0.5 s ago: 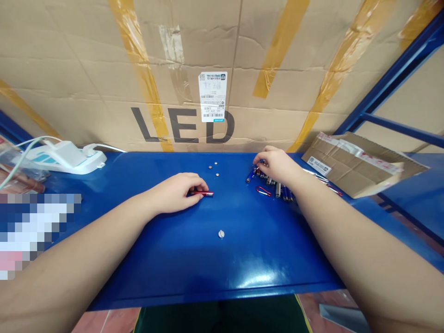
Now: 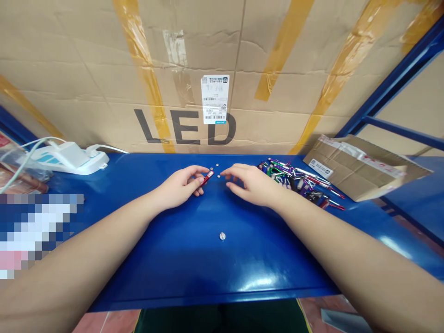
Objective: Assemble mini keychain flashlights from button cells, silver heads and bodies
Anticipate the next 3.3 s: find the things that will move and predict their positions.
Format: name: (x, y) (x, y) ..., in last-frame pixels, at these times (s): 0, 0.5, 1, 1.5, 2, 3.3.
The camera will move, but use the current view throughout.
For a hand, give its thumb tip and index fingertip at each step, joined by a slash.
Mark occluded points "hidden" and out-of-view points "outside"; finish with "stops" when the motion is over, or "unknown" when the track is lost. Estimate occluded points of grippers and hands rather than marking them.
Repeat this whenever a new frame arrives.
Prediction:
red flashlight body: (206, 179) (199, 173) (197, 176) (197, 181) (204, 187) (203, 188)
small silver button cell: (219, 176) hidden hidden hidden (213, 186) (212, 187)
left hand: (207, 178)/(209, 172) (202, 178)/(204, 173) (200, 180)/(202, 177) (201, 184)/(203, 182) (208, 192)/(212, 189) (207, 193)/(211, 191)
right hand: (228, 183)/(220, 178) (231, 185)/(225, 189) (231, 160)/(221, 161) (226, 181)/(224, 185) (215, 186)/(218, 192) (213, 188)/(213, 189)

